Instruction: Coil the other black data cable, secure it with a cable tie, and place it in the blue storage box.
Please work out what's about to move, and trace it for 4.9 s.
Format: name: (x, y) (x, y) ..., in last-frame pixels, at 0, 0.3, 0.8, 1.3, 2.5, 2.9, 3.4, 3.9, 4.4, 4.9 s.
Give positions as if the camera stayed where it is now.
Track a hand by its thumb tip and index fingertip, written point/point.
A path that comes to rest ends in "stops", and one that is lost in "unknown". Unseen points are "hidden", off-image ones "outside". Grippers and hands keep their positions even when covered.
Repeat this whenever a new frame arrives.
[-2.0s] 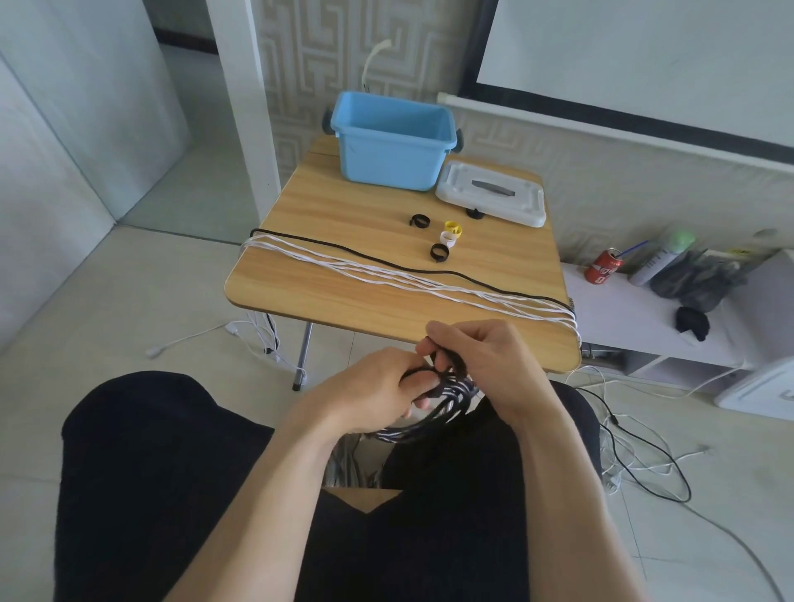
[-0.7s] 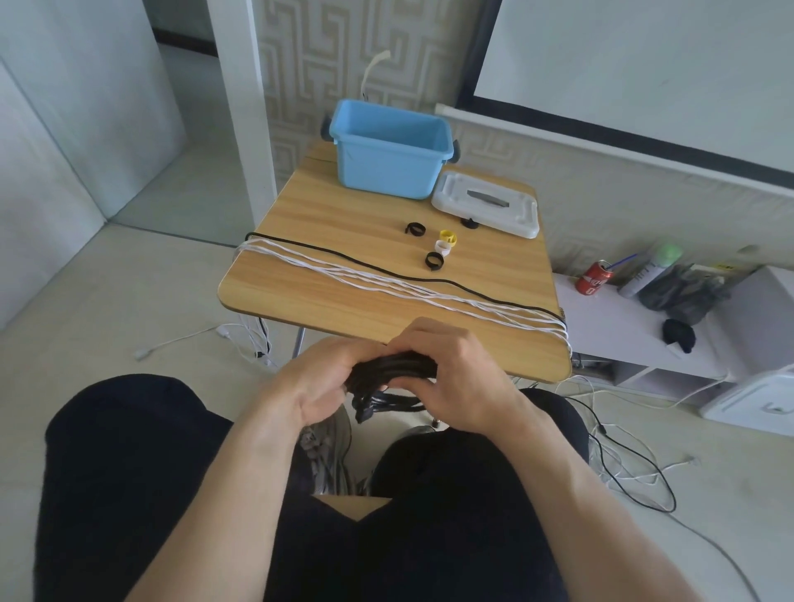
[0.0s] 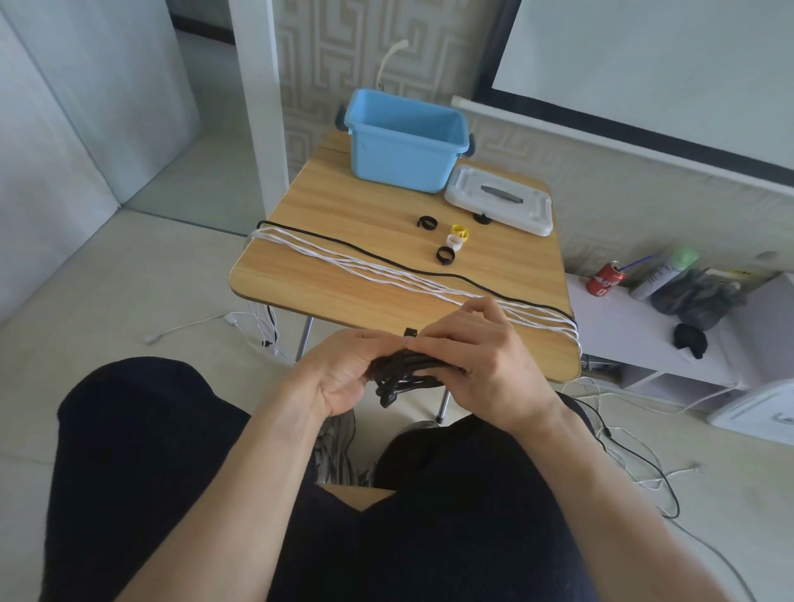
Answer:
thick black coiled cable with tie: (404, 371) (408, 379) (422, 377) (427, 378) (415, 411) (410, 373) (430, 363) (424, 318) (441, 148) (410, 90)
left hand: (423, 347)/(417, 355) (413, 353)/(406, 354) (410, 302)/(426, 368) (407, 298)/(421, 360) (418, 324)/(407, 384) (394, 337)/(404, 356) (421, 296)/(432, 328) (438, 256)/(433, 247) (382, 182)/(369, 197) (379, 258)/(357, 230)
right hand: (427, 347)/(414, 333) (421, 356)/(409, 344) (425, 357)/(422, 335) (443, 350)/(434, 316) (411, 359)/(414, 344) (394, 361)/(399, 335) (430, 320)/(419, 302) (433, 268)/(440, 291) (478, 130)/(465, 150) (433, 107)/(422, 100)

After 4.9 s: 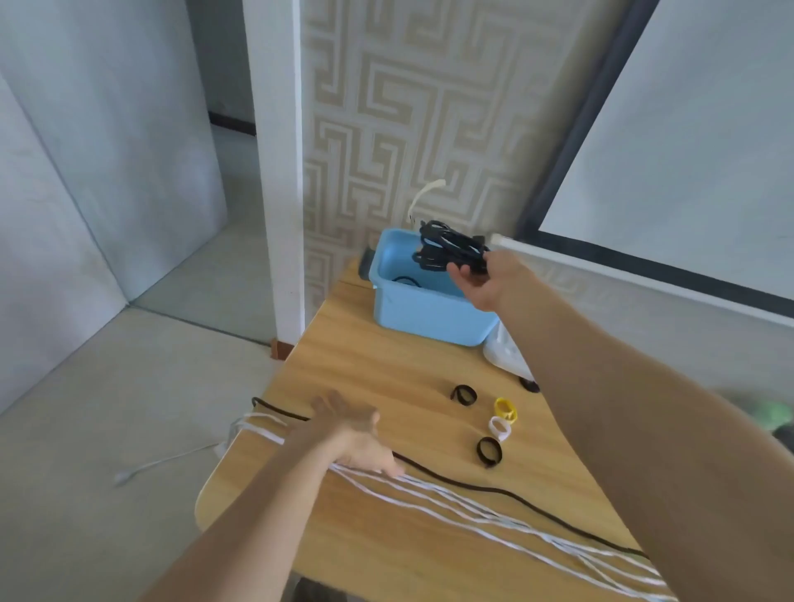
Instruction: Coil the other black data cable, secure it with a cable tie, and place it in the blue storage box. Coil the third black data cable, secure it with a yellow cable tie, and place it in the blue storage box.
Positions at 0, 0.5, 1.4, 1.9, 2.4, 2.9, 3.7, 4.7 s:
thick black coiled cable with tie: (449, 248) (441, 265) (451, 282) stops
thin black data cable: (459, 484) (459, 484) (459, 484) (414, 436) (443, 372) (486, 454) outside outside
left hand: (402, 471)/(374, 407) (398, 465)/(374, 401) (358, 457)/(368, 414) (319, 410)/(313, 408) (227, 344)/(230, 343) (241, 318)/(213, 357) outside outside
right hand: (475, 265)/(463, 260) (469, 290)/(464, 289) (395, 389)/(389, 386) (434, 429)/(434, 437) (631, 384)/(625, 384) (721, 479)/(732, 464) outside outside

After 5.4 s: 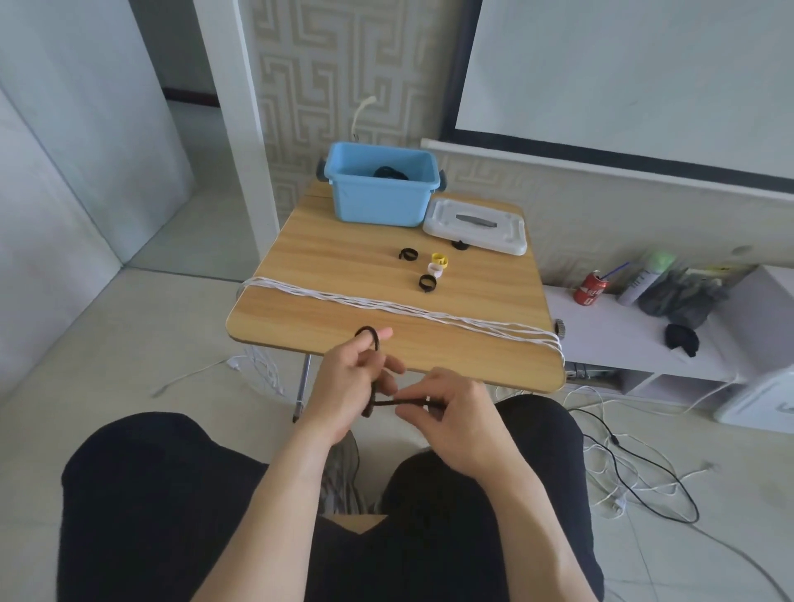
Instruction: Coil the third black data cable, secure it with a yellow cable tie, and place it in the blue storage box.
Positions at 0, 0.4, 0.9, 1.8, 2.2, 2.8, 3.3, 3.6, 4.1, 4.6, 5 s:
thin black data cable: (378, 391) (407, 385) (370, 350) (373, 356) (357, 350) (391, 404) (362, 346) (342, 356) (390, 398) (372, 360) (327, 354)
left hand: (378, 353)/(390, 329) (409, 358)/(417, 400) (341, 314)/(365, 300) (349, 311)/(389, 327) (313, 319)/(325, 314) (398, 381)/(410, 409) (324, 314)/(334, 326) (330, 326)/(335, 333) (394, 385)/(413, 414) (347, 319)/(351, 357) (285, 324)/(296, 327)
right hand: (396, 408)/(388, 397) (427, 362)/(427, 358) (416, 385)/(404, 389) (410, 403)/(417, 422) (431, 388)/(425, 407) (423, 371)/(433, 362) (420, 388)/(404, 394) (390, 429)/(388, 427) (409, 385)/(431, 379) (440, 363)/(443, 375) (405, 407)/(402, 400)

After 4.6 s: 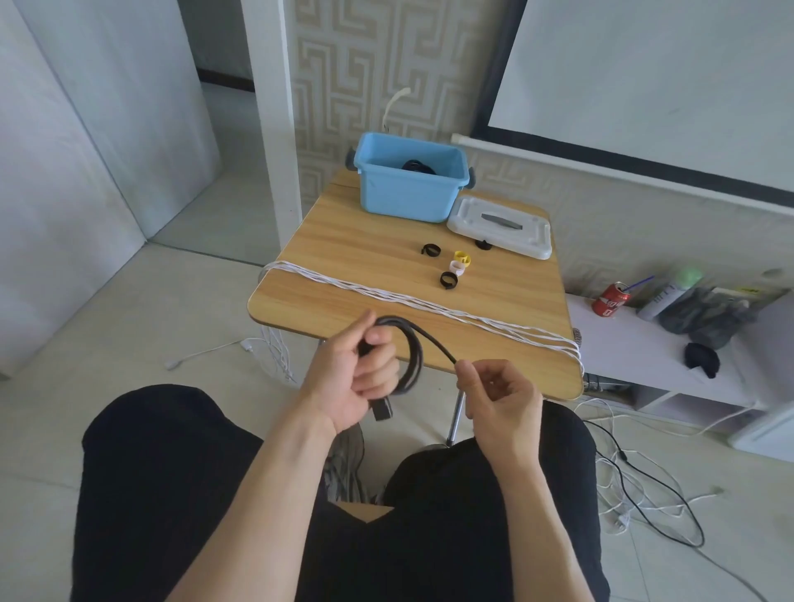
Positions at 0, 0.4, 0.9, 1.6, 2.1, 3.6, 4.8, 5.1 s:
thin black data cable: (393, 351) (348, 342) (355, 358) (375, 341) (355, 338) (406, 419) (388, 405) (400, 410)
left hand: (372, 308)/(375, 346) (309, 309)/(321, 312) (375, 358)/(377, 374) (344, 314)/(344, 327) (381, 336)/(383, 355) (430, 394)/(434, 434) (409, 376)/(410, 403) (422, 372)/(404, 413)
right hand: (462, 360)/(464, 373) (423, 401)/(419, 394) (420, 412)/(416, 418) (426, 397)/(406, 388) (409, 415)/(402, 424) (516, 349)/(507, 362) (437, 385)/(454, 375) (440, 377)/(450, 371)

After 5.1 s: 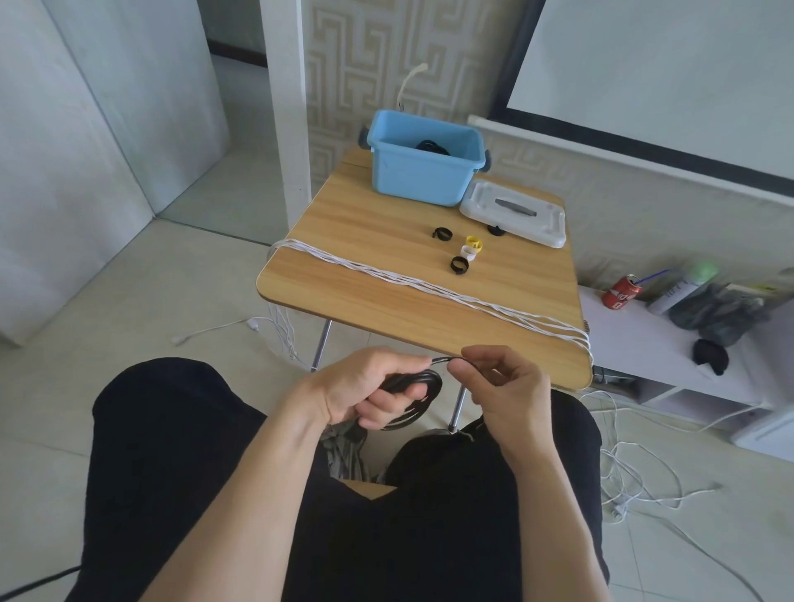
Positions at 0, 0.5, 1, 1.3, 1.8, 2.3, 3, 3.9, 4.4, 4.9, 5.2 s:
thin black data cable: (409, 391) (363, 322) (318, 311) (390, 401) (396, 363) (339, 321) (339, 332) (308, 322) (388, 409) (374, 332) (328, 319)
left hand: (433, 353)/(414, 394) (323, 287)/(342, 306) (338, 293)/(358, 310) (419, 372)/(417, 400) (396, 322)/(376, 350) (311, 291)/(327, 298) (319, 297)/(324, 315) (317, 297)/(335, 321) (410, 354)/(402, 430) (345, 283)/(344, 315) (267, 288)/(293, 303)
right hand: (450, 360)/(461, 354) (443, 371)/(434, 385) (414, 406)/(408, 432) (424, 370)/(433, 370) (448, 358)/(429, 371) (413, 402)/(400, 385) (429, 382)/(423, 387) (400, 421)/(392, 431) (424, 378)/(428, 380) (436, 373)/(421, 383) (428, 403)/(419, 417)

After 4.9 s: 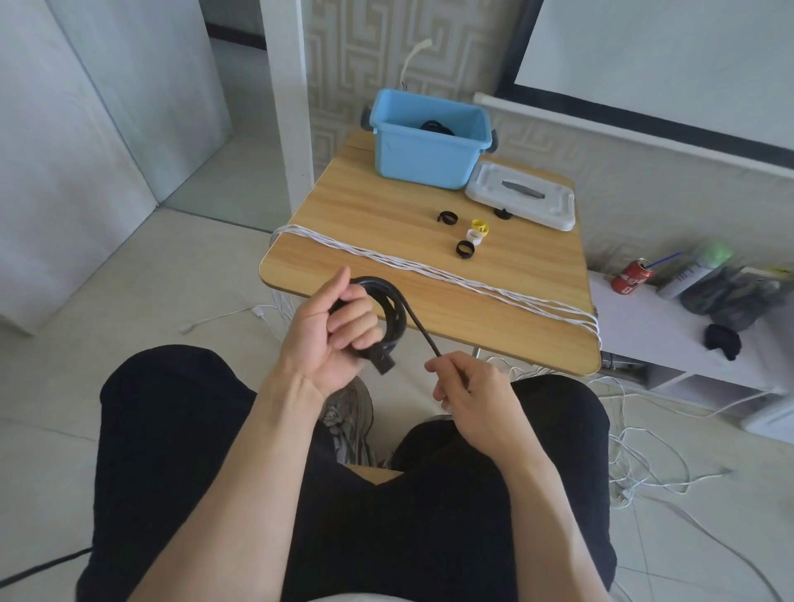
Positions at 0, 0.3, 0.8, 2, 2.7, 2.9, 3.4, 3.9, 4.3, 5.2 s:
thin black data cable: (377, 317) (330, 304) (384, 360) (358, 309) (398, 378) (405, 389) (373, 317) (396, 310) (419, 338) (416, 342)
left hand: (347, 267)/(347, 299) (269, 272)/(295, 287) (407, 344)/(403, 366) (373, 286)/(379, 303) (428, 334)/(417, 387) (423, 340)/(406, 389) (344, 268)/(362, 288) (425, 298)/(429, 342) (449, 339)/(436, 371) (371, 281)/(404, 335)
right hand: (441, 358)/(426, 368) (433, 388)/(424, 402) (416, 365)/(425, 363) (397, 389)/(393, 387) (438, 350)/(440, 346) (452, 342)/(459, 352) (436, 369)/(420, 357) (413, 374)/(409, 364) (412, 375)/(438, 377) (398, 363)/(413, 338)

